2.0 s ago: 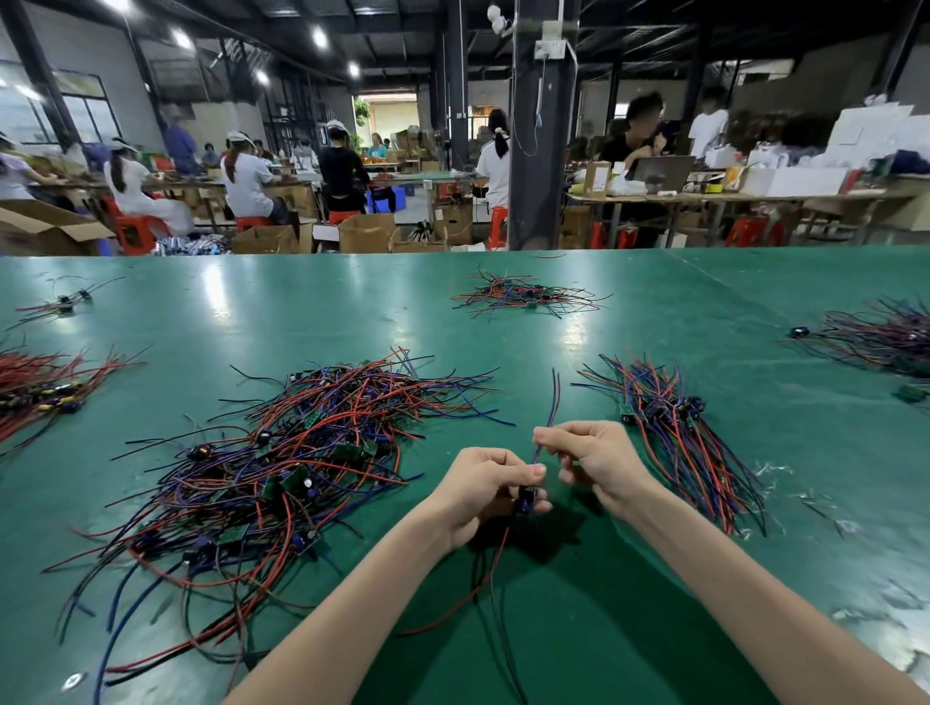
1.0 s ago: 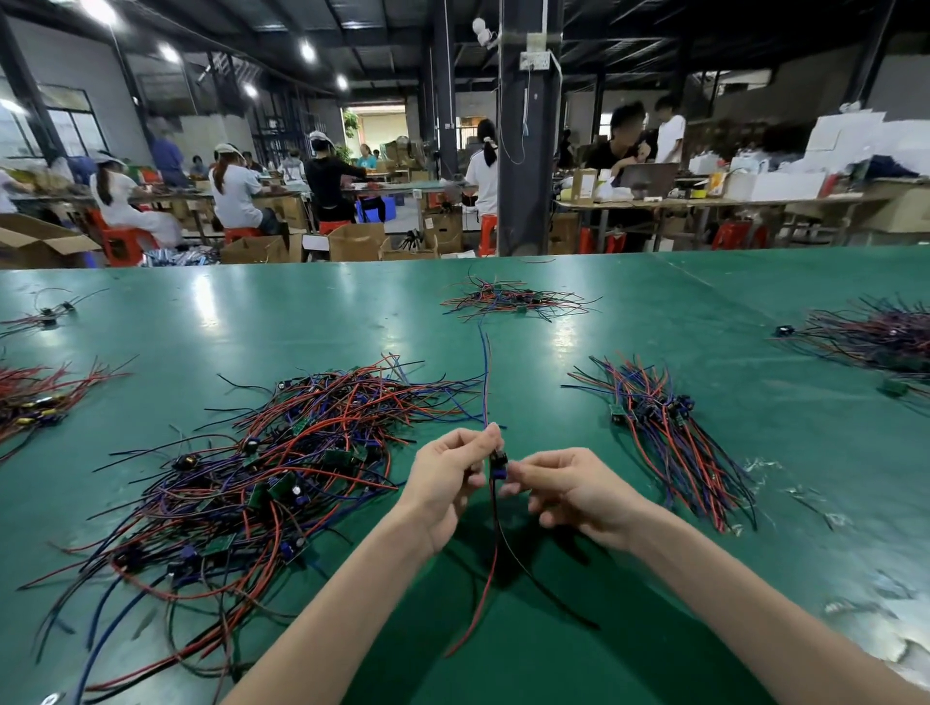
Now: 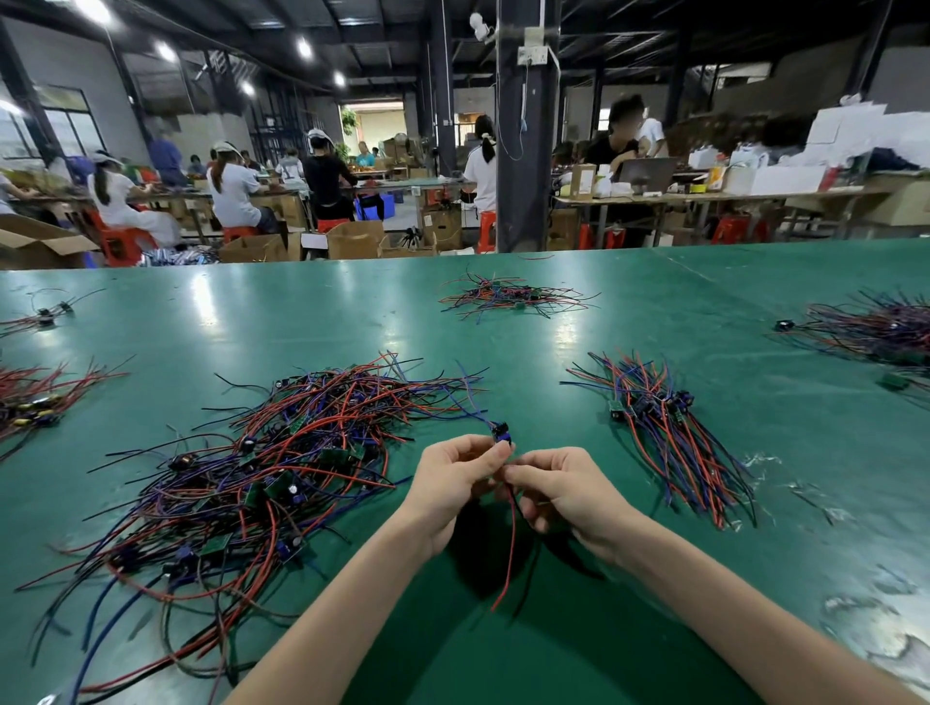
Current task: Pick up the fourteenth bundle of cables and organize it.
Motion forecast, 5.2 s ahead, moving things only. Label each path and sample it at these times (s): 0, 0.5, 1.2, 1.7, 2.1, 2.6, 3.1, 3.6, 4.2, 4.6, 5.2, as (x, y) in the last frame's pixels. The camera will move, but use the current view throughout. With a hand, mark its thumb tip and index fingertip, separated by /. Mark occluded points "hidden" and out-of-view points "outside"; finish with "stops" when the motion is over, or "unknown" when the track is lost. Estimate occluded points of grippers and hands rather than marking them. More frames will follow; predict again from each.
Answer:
red, blue and black cable bundle with module: (501, 438) (495, 441) (434, 417) (454, 416) (494, 434) (471, 421) (431, 406) (425, 402) (420, 401) (425, 402) (421, 409)
left hand: (510, 449)/(513, 453) (511, 459)/(506, 449) (454, 427)/(450, 425) (472, 428)/(467, 432) (516, 450)/(509, 455) (487, 437)/(480, 433) (449, 414)/(441, 414) (444, 409)/(432, 411) (438, 406)/(431, 409) (442, 404)/(433, 414) (438, 414)/(431, 419)
right hand: (501, 472)/(498, 485) (498, 489)/(494, 500) (473, 534)/(471, 548) (488, 490)/(486, 525) (497, 476)/(497, 483) (491, 504)/(496, 510) (495, 536)/(489, 528) (473, 533)/(483, 530) (494, 517)/(495, 526) (500, 524)/(490, 525) (475, 504)/(474, 476)

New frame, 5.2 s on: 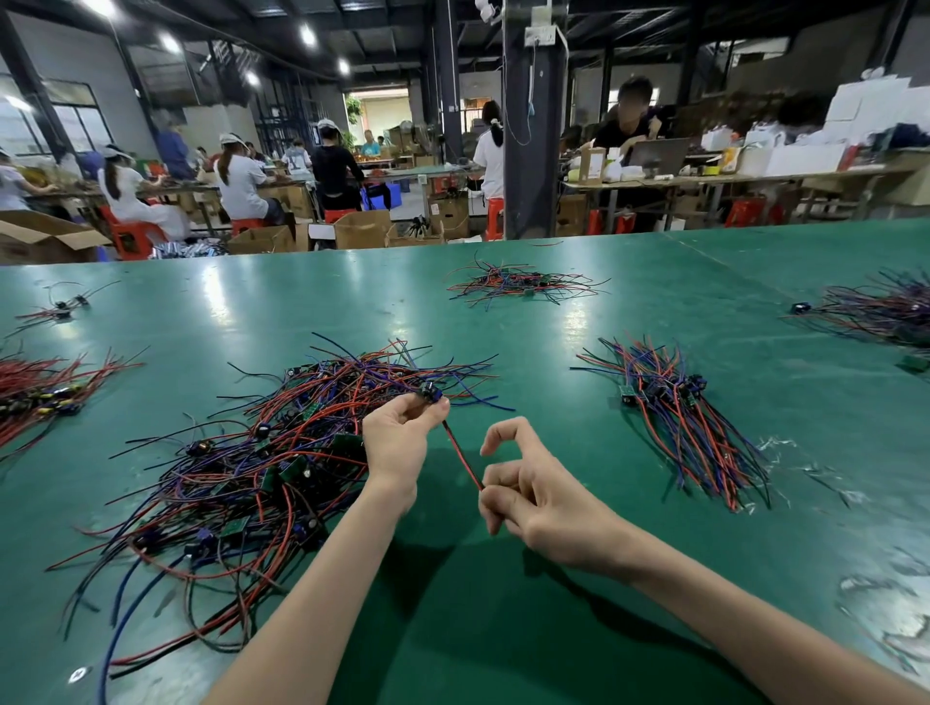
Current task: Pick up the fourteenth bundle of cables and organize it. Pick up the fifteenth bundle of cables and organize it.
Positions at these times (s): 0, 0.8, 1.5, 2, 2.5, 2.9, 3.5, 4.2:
red, blue and black cable bundle with module: (432, 394) (441, 394) (514, 419) (661, 379) hidden hidden hidden hidden
red, blue and black cable bundle with module: hidden hidden hidden hidden hidden hidden (381, 373) (529, 440)
left hand: (449, 399)/(442, 404) (459, 405)/(450, 402) (520, 447)/(509, 424) (511, 443)/(518, 433) (461, 437)/(476, 415) (347, 437)/(347, 414) (392, 386)/(382, 377) (526, 450)/(515, 422)
right hand: (487, 486)/(486, 458) (514, 503)/(520, 479) (513, 461)/(523, 468) (664, 404)/(675, 412) (603, 406)/(620, 392) (561, 433)/(571, 438) (569, 433)/(568, 429) (531, 438)/(530, 437)

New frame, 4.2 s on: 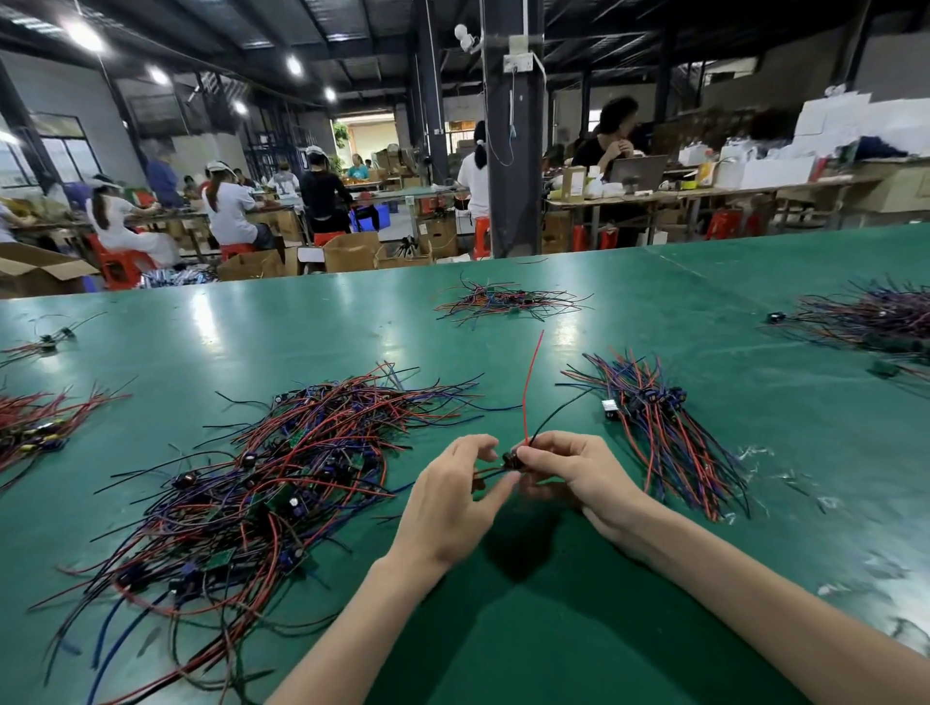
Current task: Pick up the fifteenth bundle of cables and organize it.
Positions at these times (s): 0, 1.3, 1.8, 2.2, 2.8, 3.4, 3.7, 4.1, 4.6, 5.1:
red, blue and black cable bundle with module: (513, 459) (519, 491) (515, 496) (514, 500) (516, 510) (513, 512) (511, 508) (519, 517) (511, 514) (523, 529)
left hand: (510, 470)/(499, 442) (523, 472)/(525, 488) (520, 478)/(527, 484) (524, 484)/(528, 492) (531, 493)/(522, 503) (530, 490)/(520, 503) (523, 490)/(522, 496) (537, 497)/(530, 510) (530, 494)/(520, 508) (547, 512)/(541, 524)
right hand: (515, 457)/(514, 457) (510, 467)/(510, 462) (503, 456)/(505, 456) (504, 454)/(519, 459) (533, 431)/(547, 437) (554, 406)/(552, 424) (505, 466)/(511, 478) (548, 432)/(565, 442) (578, 405)/(584, 417) (583, 388)/(590, 401)

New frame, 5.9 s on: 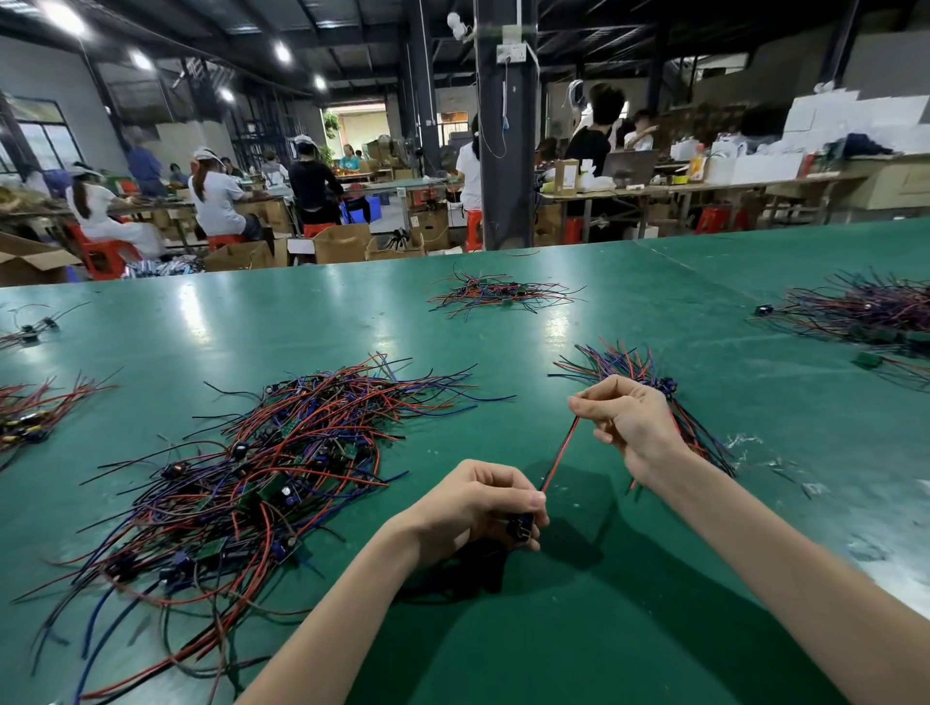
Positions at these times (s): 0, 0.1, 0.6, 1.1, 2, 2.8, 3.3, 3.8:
red, blue and black cable bundle with module: (520, 525) (524, 530) (497, 478) (470, 445) (473, 456) (486, 447) (481, 447) (456, 435)
left hand: (548, 507)/(539, 516) (548, 513)/(543, 522) (511, 451)/(509, 466) (471, 420)/(471, 428) (476, 426)/(478, 437) (510, 459)/(500, 434) (504, 463)/(491, 435) (478, 446)/(462, 420)
right hand: (564, 406)/(586, 403) (560, 406)/(578, 406) (555, 393)/(561, 402) (483, 469)/(485, 460) (474, 476)/(476, 495) (484, 483)/(479, 485) (481, 490)/(482, 496) (469, 494)/(484, 505)

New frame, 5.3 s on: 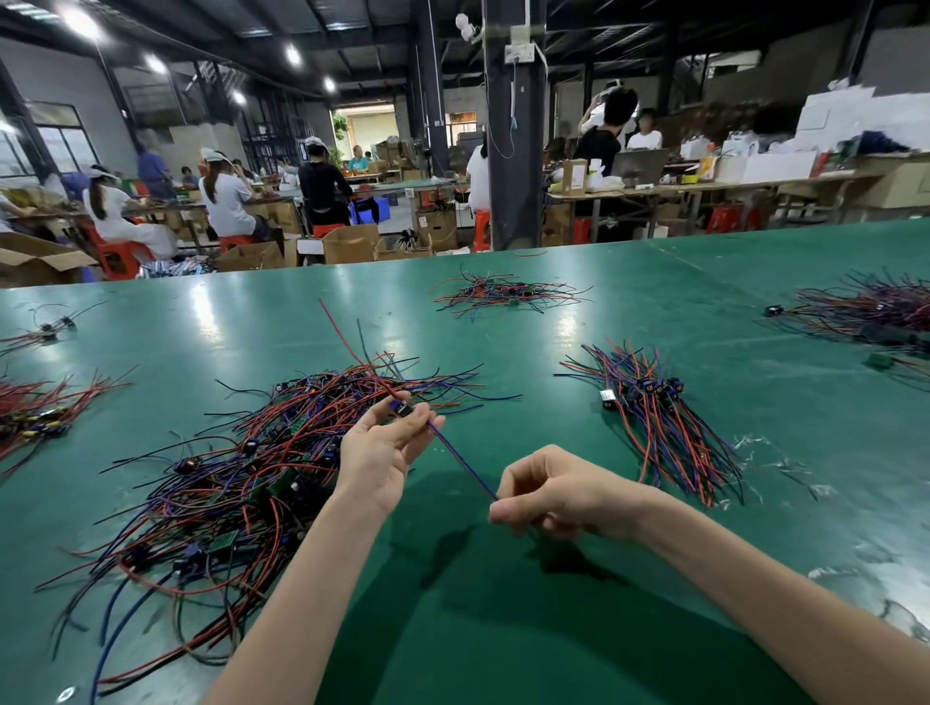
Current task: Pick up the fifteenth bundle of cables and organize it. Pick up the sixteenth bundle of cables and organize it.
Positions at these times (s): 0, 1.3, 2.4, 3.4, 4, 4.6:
red, blue and black cable bundle with module: (403, 408) (449, 430) (651, 403) hidden hidden hidden
left hand: (426, 415)/(412, 399) (472, 440)/(456, 423) (467, 431)/(470, 408) (291, 422)/(280, 423) (300, 425)/(283, 420) (301, 410)/(285, 416)
right hand: (487, 514)/(509, 516) (489, 508)/(489, 527) (659, 424)/(648, 431) (551, 461)/(540, 450) (550, 474)/(534, 462) (539, 475)/(531, 463)

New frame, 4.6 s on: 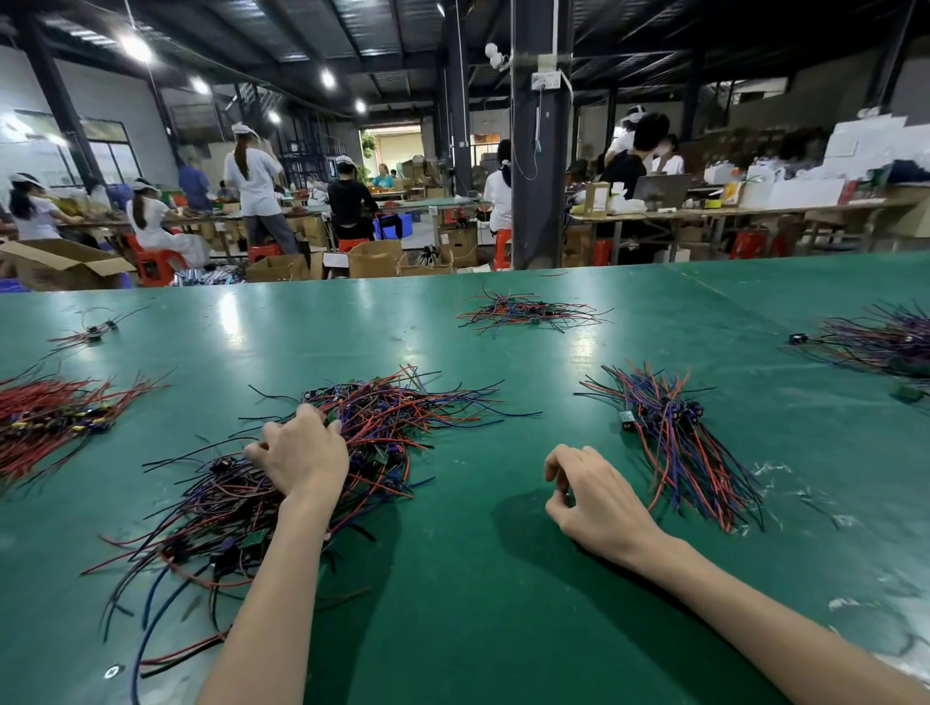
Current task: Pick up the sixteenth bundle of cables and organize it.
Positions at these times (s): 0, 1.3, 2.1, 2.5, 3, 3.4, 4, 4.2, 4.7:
red, blue and black cable bundle with module: (328, 422) (555, 466) (542, 505) (539, 505) (533, 498) (530, 497) (531, 499) (533, 502) (540, 508)
left hand: (330, 417)/(315, 422) (525, 482)/(531, 476) (549, 496)/(549, 496) (544, 486)/(544, 496) (537, 481)/(541, 482) (536, 477)/(538, 478) (539, 480)/(542, 481) (540, 483)/(541, 484) (545, 488)/(552, 493)
right hand: (558, 491)/(550, 479) (566, 446)/(560, 442) (537, 472)/(533, 458) (540, 469)/(533, 450) (553, 452)/(543, 449) (548, 465)/(542, 451) (556, 462)/(543, 455) (544, 454)/(542, 456) (546, 454)/(542, 456)

